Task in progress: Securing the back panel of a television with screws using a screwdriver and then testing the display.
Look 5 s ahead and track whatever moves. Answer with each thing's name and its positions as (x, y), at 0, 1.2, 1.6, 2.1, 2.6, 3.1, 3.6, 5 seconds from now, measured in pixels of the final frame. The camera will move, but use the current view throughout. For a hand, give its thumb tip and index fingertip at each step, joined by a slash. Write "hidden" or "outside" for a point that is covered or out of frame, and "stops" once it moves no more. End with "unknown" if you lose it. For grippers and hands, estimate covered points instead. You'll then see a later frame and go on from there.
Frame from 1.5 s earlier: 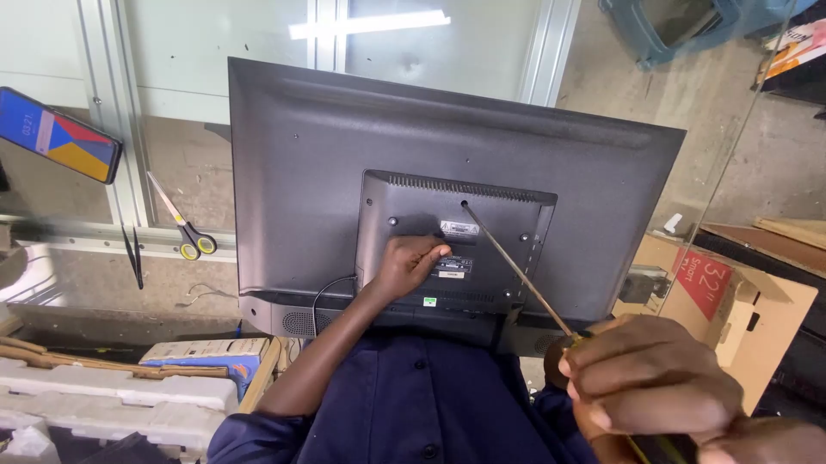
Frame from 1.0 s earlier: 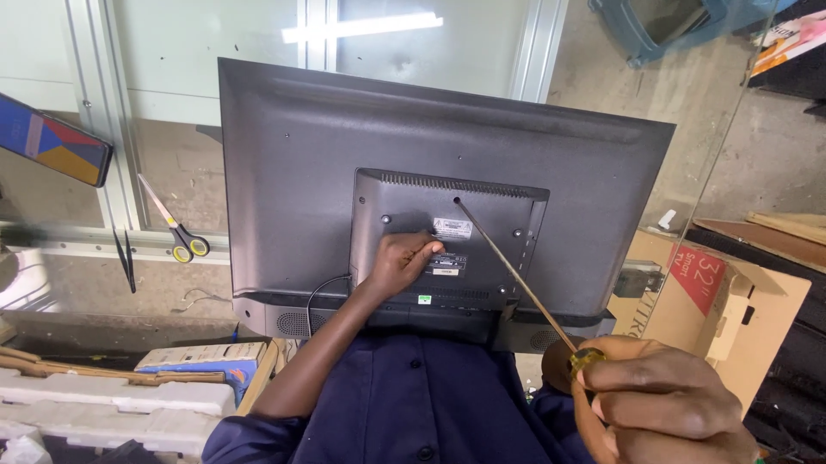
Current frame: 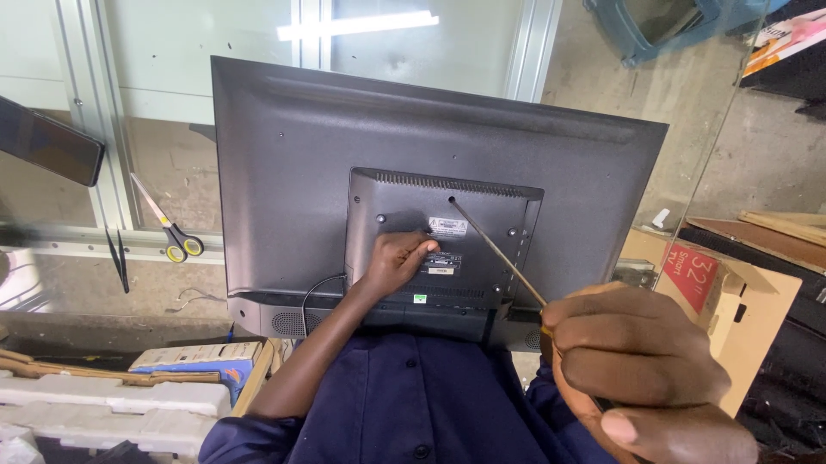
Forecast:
long screwdriver with yellow and black handle: (547, 312) (502, 403) (526, 380) (515, 414) (536, 227) outside outside outside
handful of small black screws: hidden hidden hidden (324, 348) (350, 365) (383, 375) (403, 386) (411, 380)
left hand: (434, 245)/(432, 255) (433, 244)/(434, 253) (352, 285)/(367, 301) (329, 332)/(337, 317) (358, 374)/(380, 310) (339, 342)/(427, 309) (364, 354)/(453, 319) (426, 358)/(456, 351)
right hand: (582, 384)/(628, 424) (551, 460)/(586, 370) (592, 432)/(606, 346) outside/(565, 358) (475, 249)/(472, 243) outside outside outside

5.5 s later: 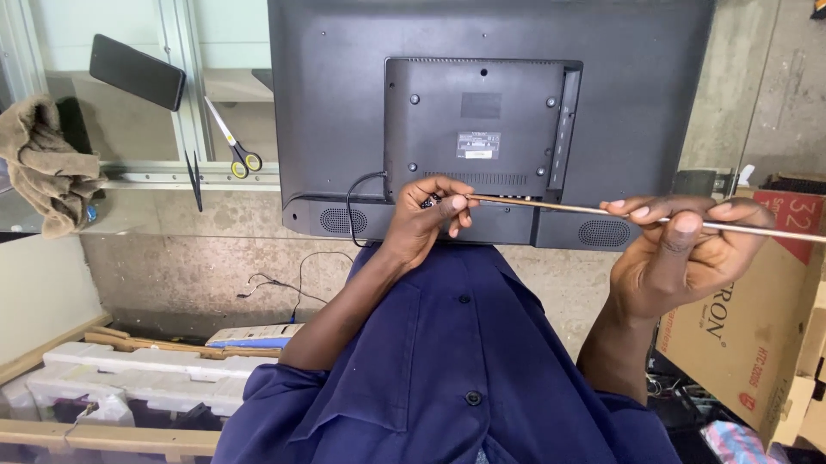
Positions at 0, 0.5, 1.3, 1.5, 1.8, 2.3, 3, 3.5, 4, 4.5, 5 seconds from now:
long screwdriver with yellow and black handle: (671, 222) (700, 249) (687, 226) (647, 203) (632, 194) (552, 200) (513, 225) (534, 280) (534, 317) (457, 265) (419, 278)
left hand: (465, 200)/(470, 194) (473, 200)/(477, 200) (452, 199)/(450, 200) (452, 199)/(447, 200) (450, 199)/(446, 199) (450, 199)/(448, 197) (474, 200)/(459, 204) (465, 204)/(475, 195) (384, 190)/(397, 187) (321, 205)/(331, 203) (303, 200)/(312, 203)
right hand: (689, 212)/(715, 212) (682, 236)/(701, 244) (549, 202)/(568, 202) (529, 192)/(543, 189) (521, 186)/(530, 182) (486, 194)/(488, 189) (487, 316)/(439, 247) (587, 403)/(443, 384) (577, 355)/(508, 322) (504, 295)/(562, 250) (467, 362)/(494, 273)

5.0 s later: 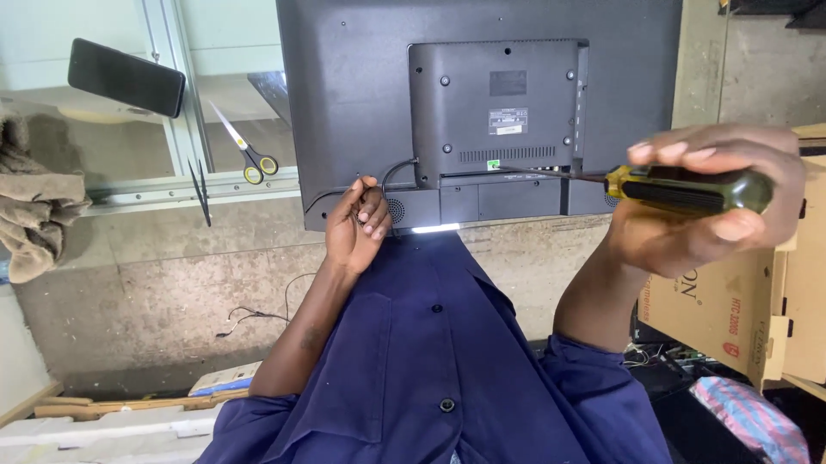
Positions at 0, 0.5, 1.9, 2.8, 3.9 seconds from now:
long screwdriver with yellow and black handle: (619, 182) (639, 115) (732, 197) (773, 201) (798, 223)
handful of small black screws: hidden (402, 199) (494, 196) hidden hidden
left hand: (360, 184)/(374, 184) (362, 161)/(432, 127) (460, 147)/(533, 127) (516, 172)/(528, 170) (560, 174)/(574, 169)
right hand: (752, 218)/(698, 161) (554, 138)/(554, 143) (715, 191)/(736, 191) (769, 193)/(788, 195) (795, 213)/(803, 224)

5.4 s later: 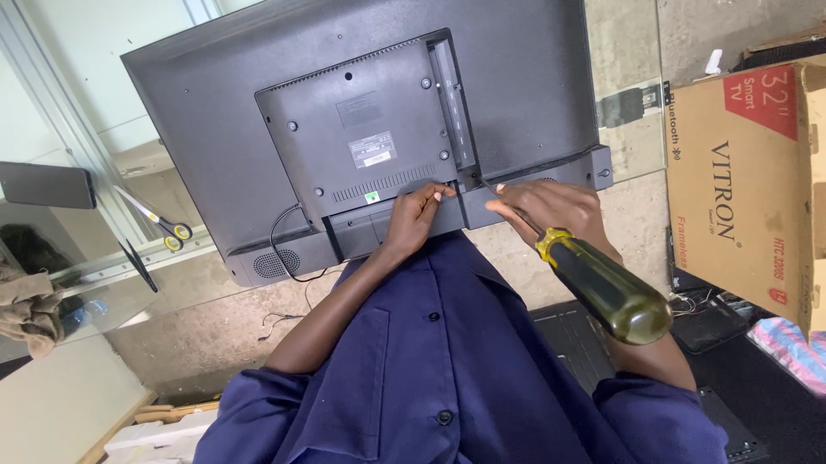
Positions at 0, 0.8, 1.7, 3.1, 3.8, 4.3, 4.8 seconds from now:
long screwdriver with yellow and black handle: (555, 245) (632, 205) (625, 216) (528, 234) (514, 243) (534, 279) (568, 297)
left hand: (437, 194)/(454, 191) (440, 198)/(456, 196) (441, 196)/(457, 194) (474, 197)/(477, 179) (458, 193)/(468, 200) (416, 186)/(433, 189) (397, 209)/(411, 215)
right hand: (493, 204)/(500, 203) (533, 185)/(530, 186) (534, 190)/(531, 191) (485, 204)/(502, 211) (498, 308)/(483, 249) (507, 293)/(615, 289) (685, 348)/(527, 274)

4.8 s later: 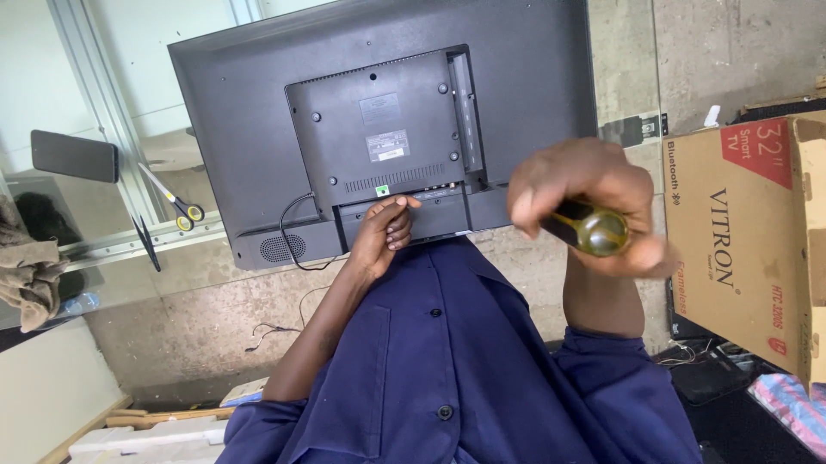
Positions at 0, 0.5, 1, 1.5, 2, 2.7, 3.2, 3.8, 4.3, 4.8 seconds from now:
long screwdriver with yellow and black handle: (561, 219) (571, 220) (634, 141) (601, 219) (605, 208) (608, 208) (582, 225) (614, 257) (574, 240) (526, 267)
handful of small black screws: hidden hidden (390, 212) (406, 214) (409, 217) hidden hidden hidden hidden hidden
left hand: (405, 200)/(418, 206) (378, 197)/(396, 198) (374, 199)/(421, 147) (420, 221)/(441, 160) (424, 212)/(446, 174) (421, 197)/(425, 197) (409, 197)/(414, 198) (354, 200)/(364, 220) (343, 214)/(347, 234) (357, 215)/(367, 234)
right hand: (663, 252)/(525, 206) (628, 270)/(548, 223) (535, 162)/(536, 165) (622, 218)/(661, 218) (619, 204)/(649, 200) (613, 202)/(645, 202) (575, 224)/(608, 224) (511, 227)/(525, 233) (477, 217)/(483, 224) (446, 225)/(445, 228)

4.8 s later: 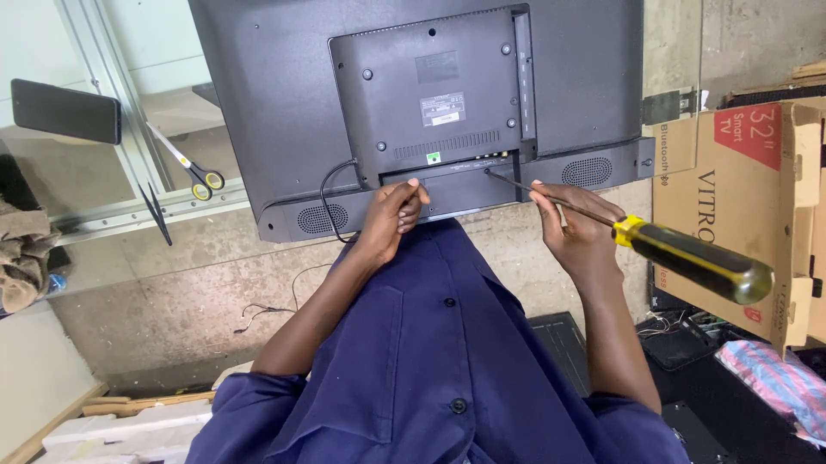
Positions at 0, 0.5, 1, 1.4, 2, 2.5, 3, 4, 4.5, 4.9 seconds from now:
long screwdriver with yellow and black handle: (626, 231) (583, 225) (575, 229) (574, 227) (571, 223) (562, 216) (566, 223) (568, 216) (570, 217) (563, 221)
left hand: (416, 181)/(428, 201) (521, 199)/(523, 186) (503, 181)/(510, 174) (386, 185)/(406, 198) (366, 185)/(386, 197) (356, 189)/(375, 200) (351, 187)/(369, 198) (356, 183)/(374, 195) (360, 183)/(378, 194) (362, 183)/(380, 195)
right hand: (532, 189)/(533, 192) (512, 187)/(539, 200) (597, 269)/(631, 226) (610, 265)/(630, 226) (712, 301)/(592, 303) (628, 271)/(597, 240) (616, 268)/(626, 215) (686, 306)/(588, 282) (681, 303)/(606, 278) (667, 319)/(604, 299)

